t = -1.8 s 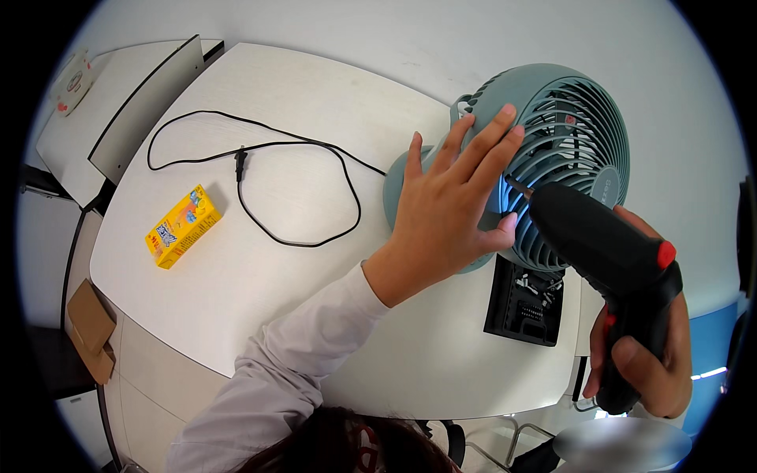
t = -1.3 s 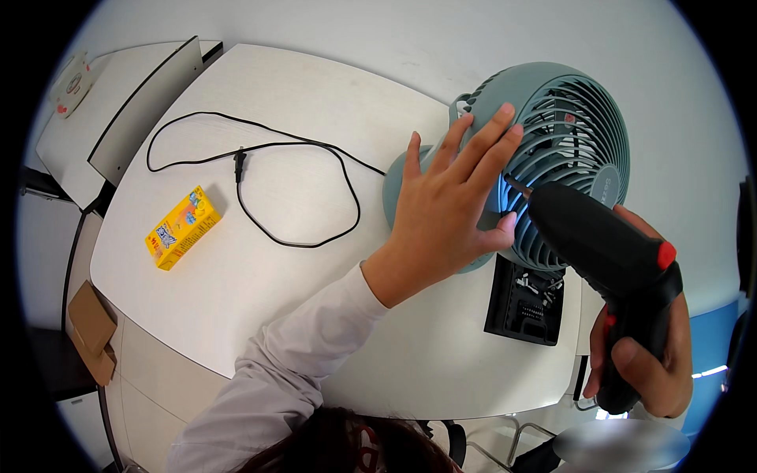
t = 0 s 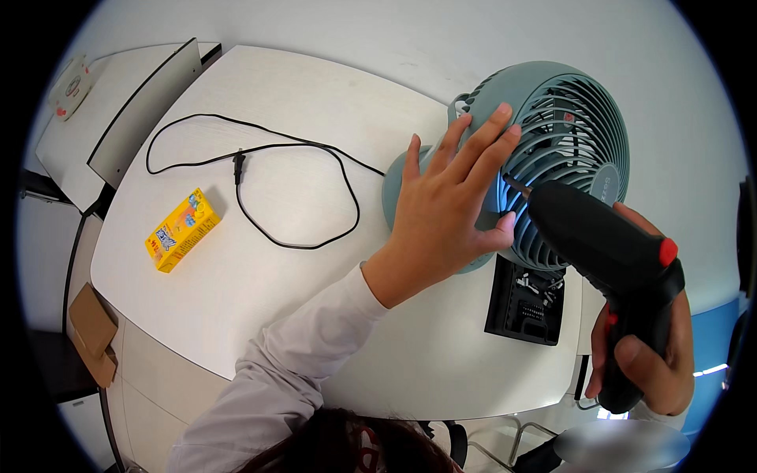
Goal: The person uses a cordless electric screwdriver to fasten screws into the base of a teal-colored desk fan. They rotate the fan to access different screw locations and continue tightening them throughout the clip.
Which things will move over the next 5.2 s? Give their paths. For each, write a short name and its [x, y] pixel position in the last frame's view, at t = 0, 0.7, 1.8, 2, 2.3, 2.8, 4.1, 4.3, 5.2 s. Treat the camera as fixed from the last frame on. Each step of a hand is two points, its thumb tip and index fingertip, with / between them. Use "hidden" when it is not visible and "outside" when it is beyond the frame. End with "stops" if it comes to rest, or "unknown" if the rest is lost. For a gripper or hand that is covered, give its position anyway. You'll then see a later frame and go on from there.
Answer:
right hand: [615, 336]/[617, 213] [614, 318]/[614, 210] [614, 319]/[617, 208] [615, 324]/[615, 210] [616, 323]/[613, 209] [605, 334]/[611, 211] [619, 321]/[620, 222] stops

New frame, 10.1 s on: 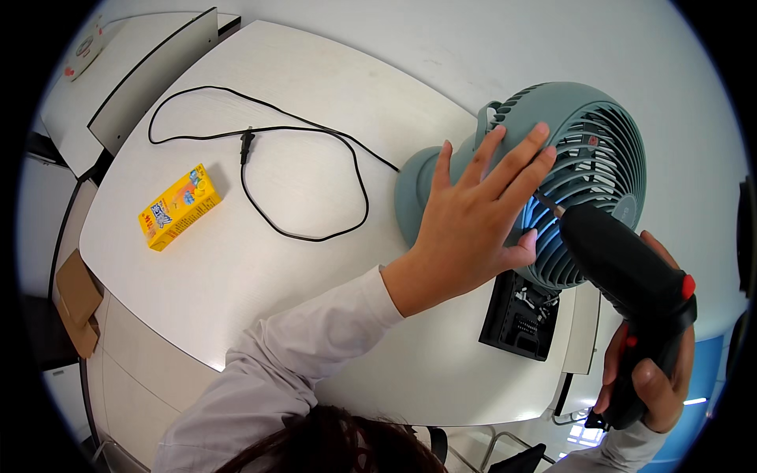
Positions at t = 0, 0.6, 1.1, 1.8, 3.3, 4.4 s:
black and red cordless screwdriver: [638, 289] [635, 290] [635, 292] [636, 290] [634, 289] [638, 369]
right hand: [642, 348]/[649, 251] [639, 353]/[650, 259] [635, 351]/[649, 257] [637, 355]/[652, 263] [637, 351]/[650, 260] [578, 397]/[580, 451]

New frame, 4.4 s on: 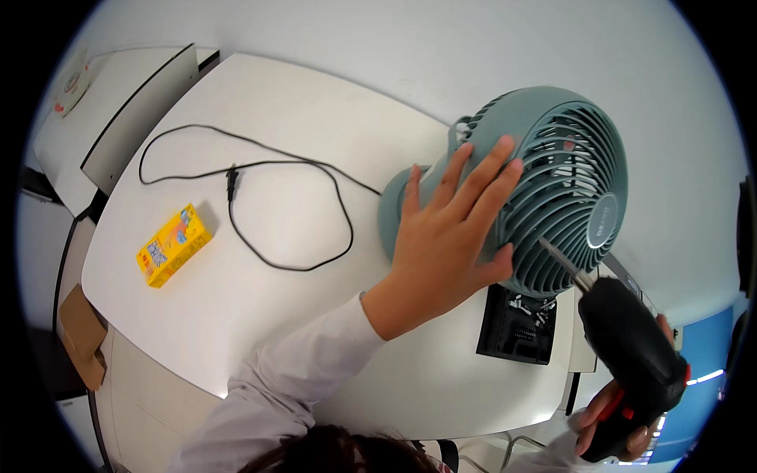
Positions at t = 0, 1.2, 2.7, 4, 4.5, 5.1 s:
teal desk fan: [532, 193] [552, 191] [523, 193] [518, 197] [510, 188] [525, 209]
black and red cordless screwdriver: [635, 357] [617, 264] [613, 257] [626, 268] [615, 288] [560, 341]
left hand: [493, 245]/[518, 164] [419, 194]/[426, 127] [419, 184]/[429, 161] [429, 210]/[450, 119] [443, 262]/[402, 86] [459, 277]/[435, 102]
right hand: [576, 393]/[583, 446] [621, 292]/[608, 227] [612, 287]/[607, 236] [626, 294]/[621, 255] [625, 331]/[608, 281] [566, 349]/[561, 337]

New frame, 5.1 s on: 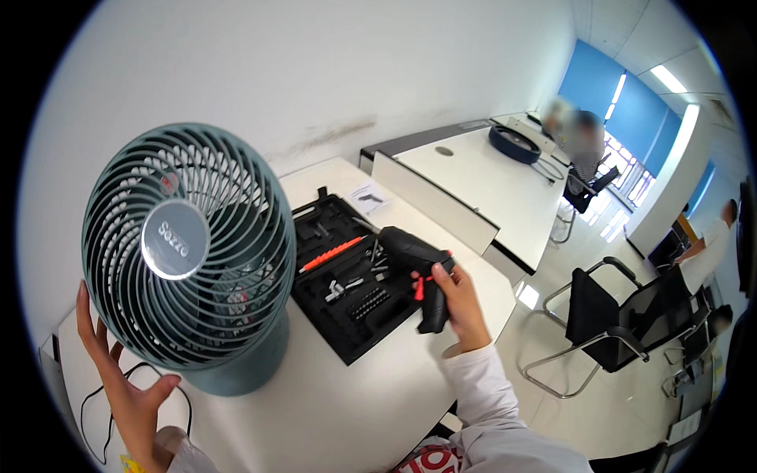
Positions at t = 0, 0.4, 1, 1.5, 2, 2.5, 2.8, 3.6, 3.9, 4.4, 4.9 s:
teal desk fan: [195, 258] [195, 255] [186, 255] [166, 278] [171, 274] [168, 280] [166, 280] [162, 282] stops
black and red cordless screwdriver: [421, 264] [418, 271] [413, 266] [478, 278] [283, 374] [237, 381] [173, 390] [154, 395] [140, 402] [142, 399] [146, 399]
left hand: [182, 377]/[81, 291] [165, 375]/[84, 296] [137, 365]/[86, 310] [183, 366]/[96, 281] [191, 363]/[104, 277] [188, 362]/[104, 280] [191, 358]/[104, 278] [192, 354]/[105, 282] [193, 354]/[106, 281] stops
right hand: [432, 265]/[423, 257] [427, 261]/[417, 252] [429, 278]/[412, 239] [522, 320]/[501, 247] [322, 459]/[319, 286] [267, 472]/[242, 265] outside/[169, 278] outside/[145, 303] outside/[131, 317] outside/[121, 326] outside/[124, 327]

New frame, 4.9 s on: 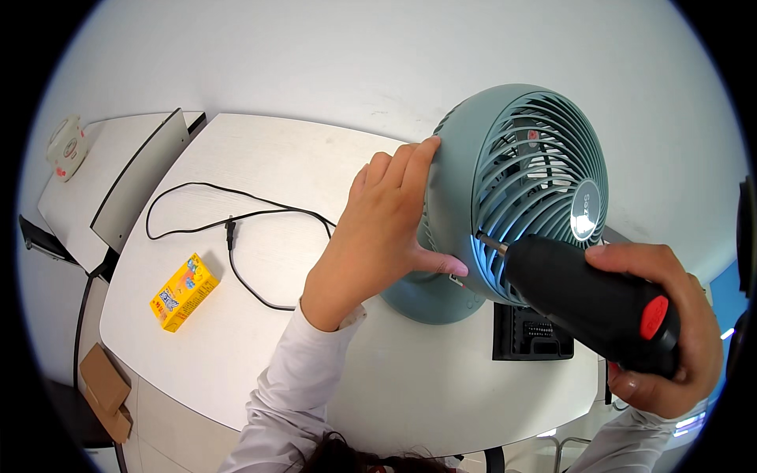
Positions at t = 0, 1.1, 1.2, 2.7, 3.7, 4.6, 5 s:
right hand: [614, 393]/[605, 246] [624, 372]/[613, 240] [623, 371]/[613, 241] [620, 369]/[613, 239] [619, 366]/[613, 240] [620, 369]/[612, 239] [618, 360]/[616, 237]

